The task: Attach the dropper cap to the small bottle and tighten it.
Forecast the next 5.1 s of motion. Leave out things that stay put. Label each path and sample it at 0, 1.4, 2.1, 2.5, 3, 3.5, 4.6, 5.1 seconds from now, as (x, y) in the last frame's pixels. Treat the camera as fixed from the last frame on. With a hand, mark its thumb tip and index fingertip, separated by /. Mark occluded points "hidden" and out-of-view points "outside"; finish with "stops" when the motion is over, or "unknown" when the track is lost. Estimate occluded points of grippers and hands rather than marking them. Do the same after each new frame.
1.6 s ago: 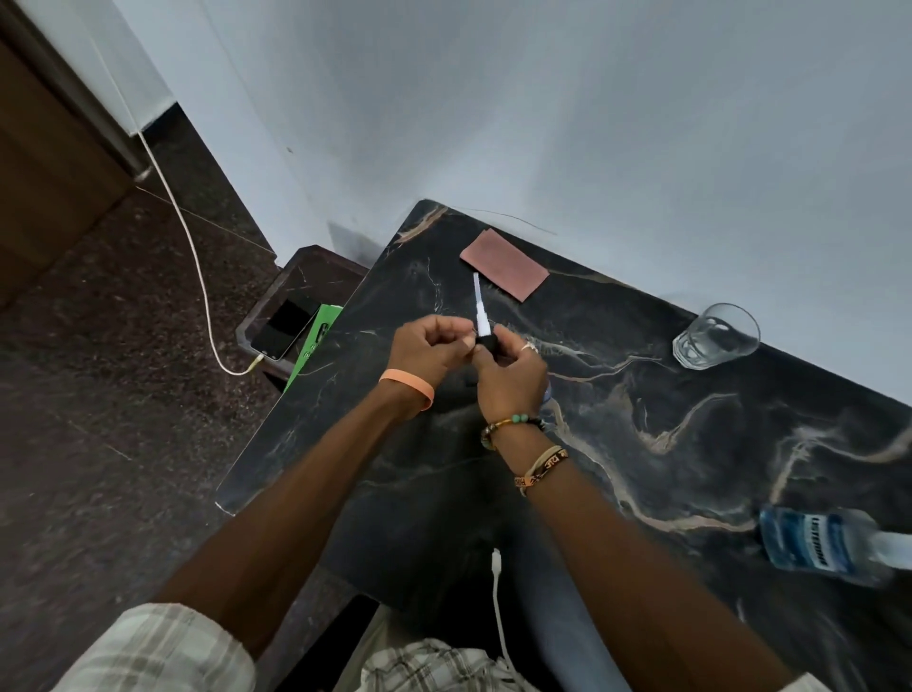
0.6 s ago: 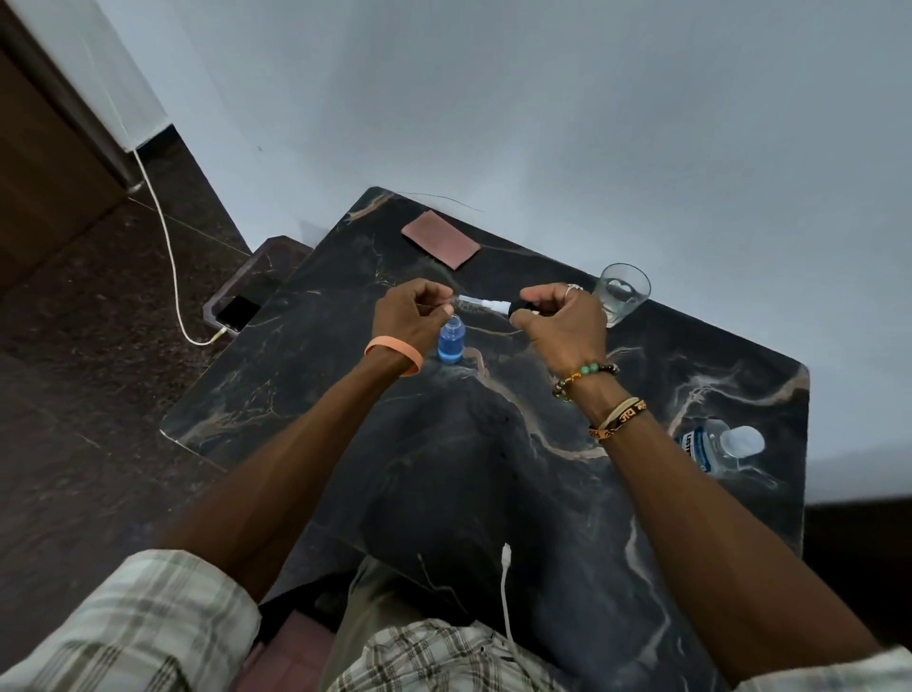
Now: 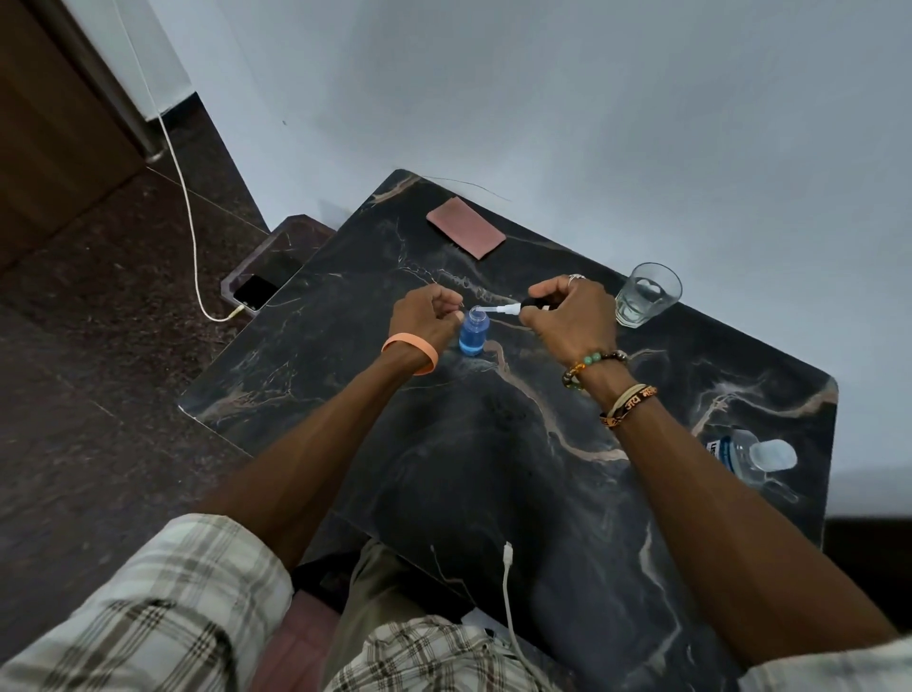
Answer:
black pump cap with white tube: (526, 305) (480, 297) (482, 305) (479, 307) (477, 304) (481, 304) (480, 310) (479, 312)
left hand: (460, 314)/(456, 302) (482, 336)/(471, 313) (477, 332)/(474, 312) stops
right hand: (519, 306)/(529, 294) (469, 313)/(472, 288) (472, 321)/(482, 301) (466, 316)/(487, 309) (467, 315)/(485, 303) (464, 316)/(486, 306) (465, 321)/(479, 315) (466, 320)/(486, 302)

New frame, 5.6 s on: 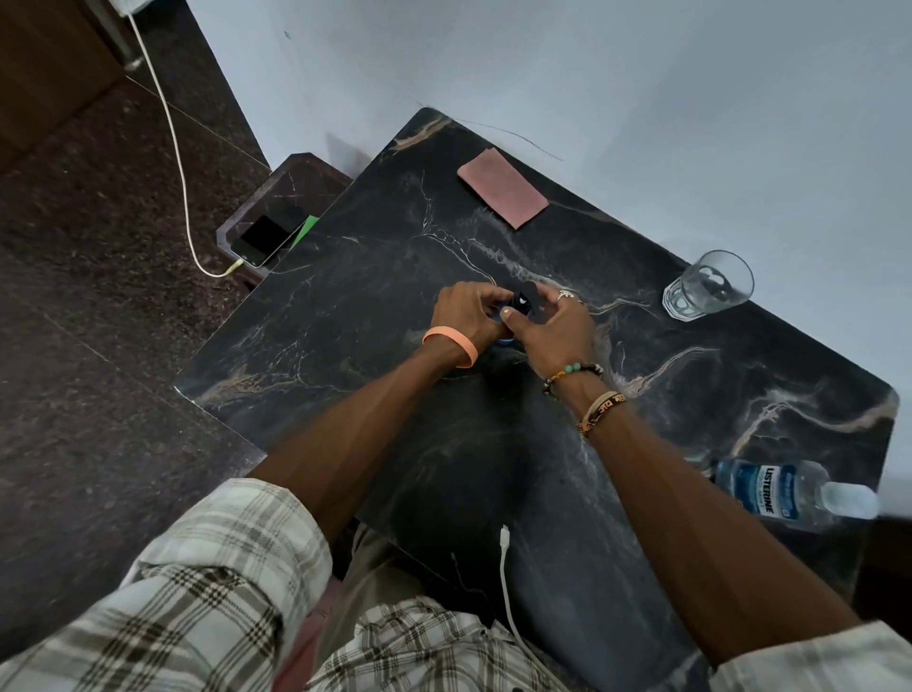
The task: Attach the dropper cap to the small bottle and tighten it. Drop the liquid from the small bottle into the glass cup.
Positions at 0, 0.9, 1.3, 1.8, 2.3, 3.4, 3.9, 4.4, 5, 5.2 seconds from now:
clear glass cup: (707, 285) (707, 285) (707, 285) (707, 285) (707, 285) (707, 285) (707, 285) (707, 285) (688, 289) (656, 309)
left hand: (512, 326)/(509, 300) (512, 331)/(508, 301) (518, 344)/(508, 289) (521, 398)/(504, 405) (727, 376)/(728, 345) (842, 372)/(874, 340) (703, 304)/(724, 242) (697, 315)/(695, 242) (684, 306)/(684, 259) (656, 330)/(650, 278)
right hand: (505, 311)/(533, 286) (506, 313)/(537, 295) (526, 322)/(563, 294) (602, 364)/(628, 335) (773, 376)/(812, 342) outside (766, 334)/(792, 340) (687, 316)/(749, 304) (673, 308)/(709, 284) (642, 322)/(676, 302)

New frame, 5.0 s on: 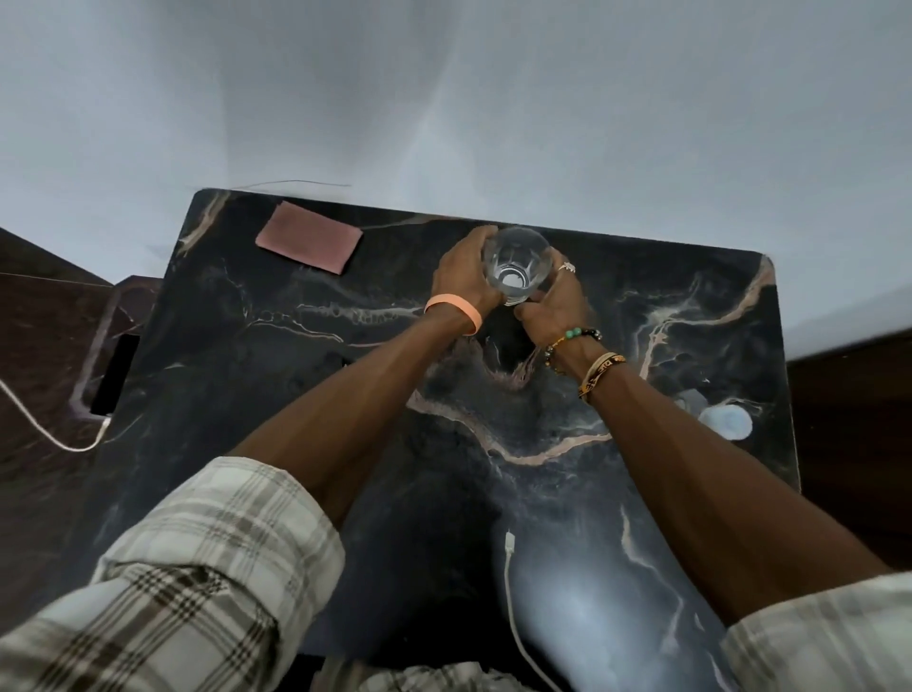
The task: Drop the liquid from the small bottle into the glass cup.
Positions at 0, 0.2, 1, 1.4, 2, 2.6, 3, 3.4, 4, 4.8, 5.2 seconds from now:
black pump cap with white tube: (345, 368) (345, 368) (345, 368) (345, 368) (350, 374) (451, 365) (558, 390) (529, 409) (494, 380) stops
small blue bottle: (357, 381) (357, 381) (357, 381) (357, 381) (361, 384) (447, 395) (541, 414) (531, 437) (507, 407) stops
clear glass cup: (516, 264) (492, 301) (468, 368) (468, 368) (468, 368) (468, 368) (468, 368) (468, 368) (462, 370) stops
left hand: (515, 286)/(495, 239) (495, 326)/(467, 276) (424, 425)/(418, 383) (322, 426)/(301, 399) (330, 416)/(335, 384) (442, 425)/(426, 386) (531, 442)/(518, 422) (538, 512)/(500, 445) (455, 405)/(434, 356) (485, 402)/(430, 339) (476, 405)/(432, 347)
right hand: (506, 292)/(531, 251) (478, 324)/(504, 287) (474, 406)/(503, 347) (351, 439)/(373, 381) (337, 393)/(361, 374) (411, 409)/(449, 350) (506, 419)/(589, 352) (506, 434)/(534, 351) (498, 406)/(477, 344) (495, 410)/(485, 337) (495, 407)/(479, 343)

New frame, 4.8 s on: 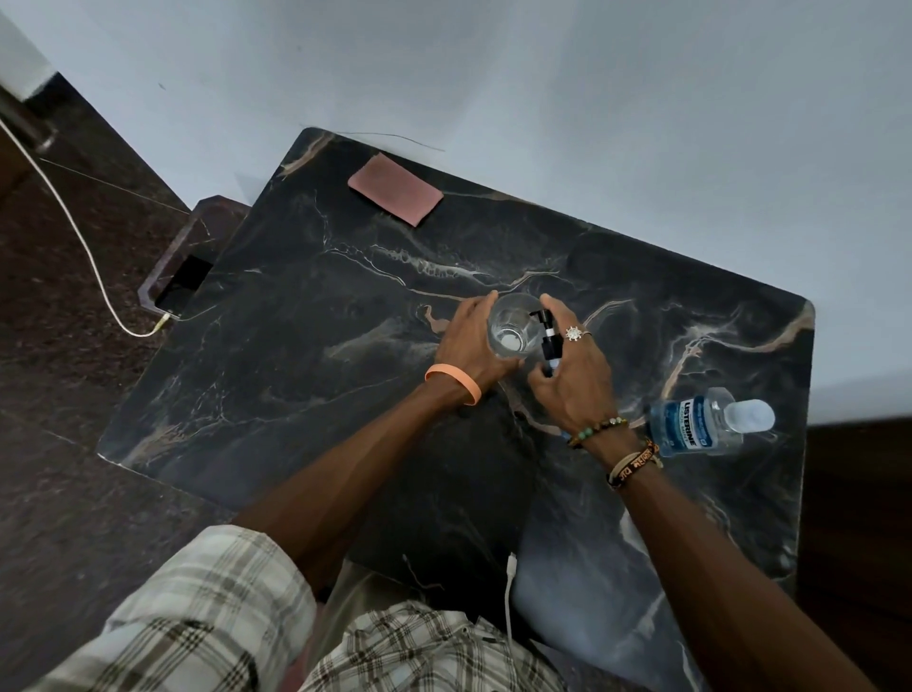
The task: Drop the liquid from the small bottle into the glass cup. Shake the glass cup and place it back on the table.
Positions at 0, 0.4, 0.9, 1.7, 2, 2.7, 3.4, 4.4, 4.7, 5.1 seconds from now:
black pump cap with white tube: (550, 337) (547, 336) (548, 339) (558, 338) (550, 349) (448, 361) (365, 384) stops
small blue bottle: (550, 370) (547, 368) (548, 372) (548, 374) (540, 378) (448, 384) (370, 399) stops
left hand: (528, 359)/(490, 294) (519, 360)/(491, 301) (514, 363)/(492, 304) (498, 374)/(476, 312) (486, 372)/(471, 343) (464, 393)/(448, 369) (374, 412)/(361, 389) (519, 359)/(475, 294) (517, 345)/(503, 305) (512, 361)/(500, 308)
right hand: (538, 366)/(546, 296) (537, 363)/(540, 300) (537, 370)/(544, 302) (529, 369)/(576, 297) (517, 374)/(565, 304) (418, 399)/(461, 304) (356, 419)/(365, 368) (503, 365)/(566, 308) (500, 356)/(527, 313) (496, 363)/(528, 315)

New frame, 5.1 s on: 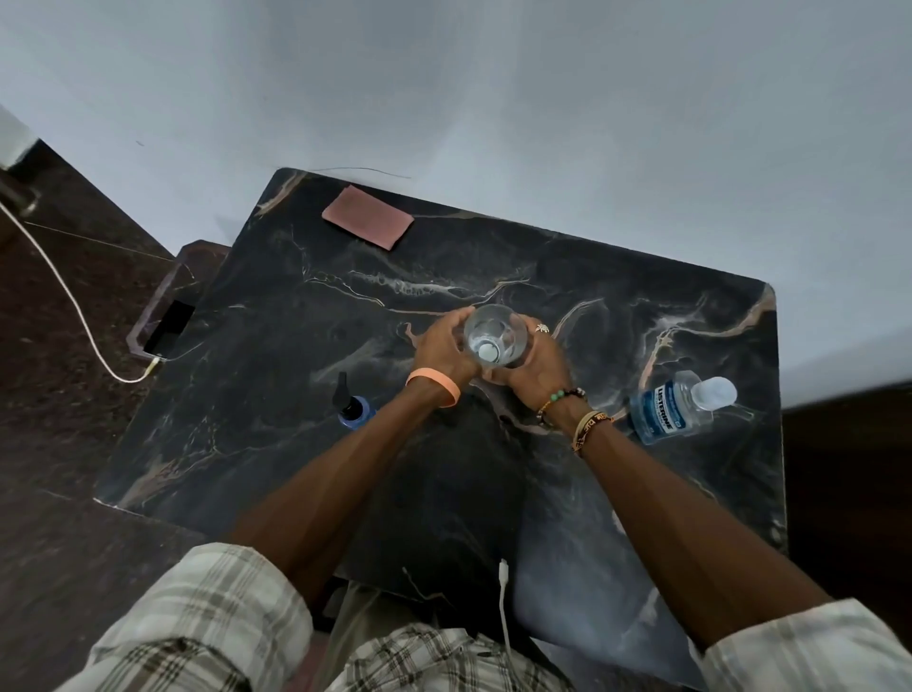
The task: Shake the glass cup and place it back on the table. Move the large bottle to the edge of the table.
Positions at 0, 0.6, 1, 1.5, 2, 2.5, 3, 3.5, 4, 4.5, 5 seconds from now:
clear glass cup: (493, 337) (506, 321) (528, 263) (563, 218) (563, 227) (560, 235) stops
left hand: (489, 366)/(473, 317) (504, 349)/(487, 301) (523, 290)/(512, 243) (549, 244)/(540, 203) (545, 252)/(538, 212) (531, 258)/(530, 219) (545, 279)/(551, 252) (632, 372)/(651, 331) (625, 433)/(634, 371) (630, 447)/(638, 369) (639, 433)/(666, 384)
right hand: (473, 369)/(500, 321) (486, 350)/(510, 313) (508, 290)/(545, 256) (535, 246)/(572, 217) (541, 252)/(584, 224) (562, 264)/(606, 224) (573, 275)/(601, 238) (765, 324)/(790, 290) (750, 430)/(766, 396) (682, 458)/(720, 414) (656, 447)/(684, 422)

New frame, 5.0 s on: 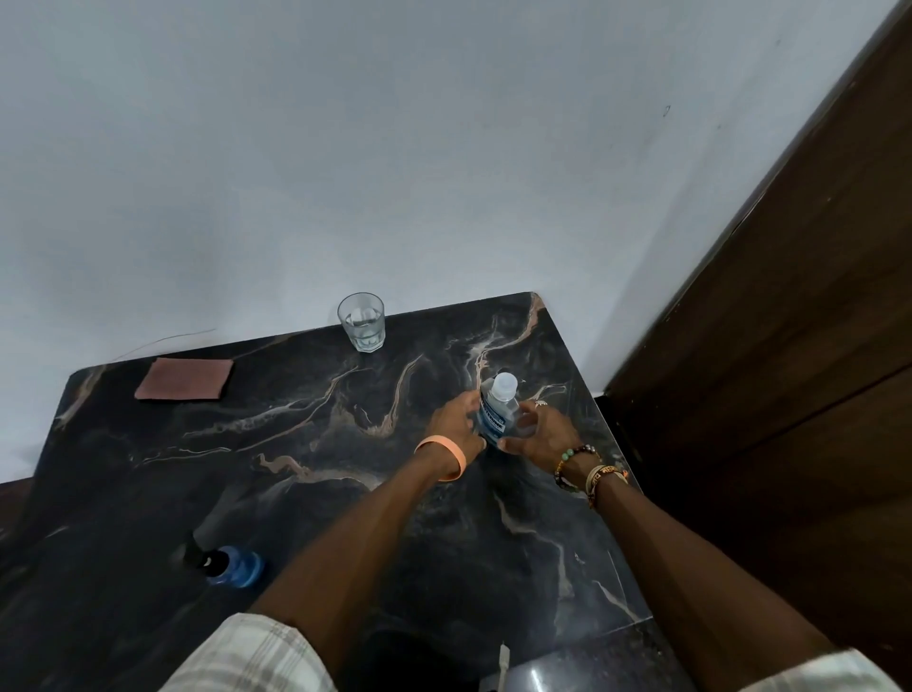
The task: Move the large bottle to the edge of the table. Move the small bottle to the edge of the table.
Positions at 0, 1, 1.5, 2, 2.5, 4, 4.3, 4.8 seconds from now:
large Listerine bottle: (496, 411) (475, 347) (463, 301) (464, 289) stops
left hand: (480, 443)/(481, 395) (468, 373)/(459, 334) (459, 319)/(451, 286) (459, 307)/(453, 278) (436, 321)/(432, 294) (324, 531)/(321, 509) (272, 599)/(255, 592) (223, 616)/(211, 572)
right hand: (497, 447)/(508, 417) (468, 368)/(479, 356) (456, 314)/(471, 309) (456, 302)/(471, 300) (464, 320)/(489, 302) (303, 505)/(307, 465) (273, 553)/(265, 515) (232, 589)/(231, 547)

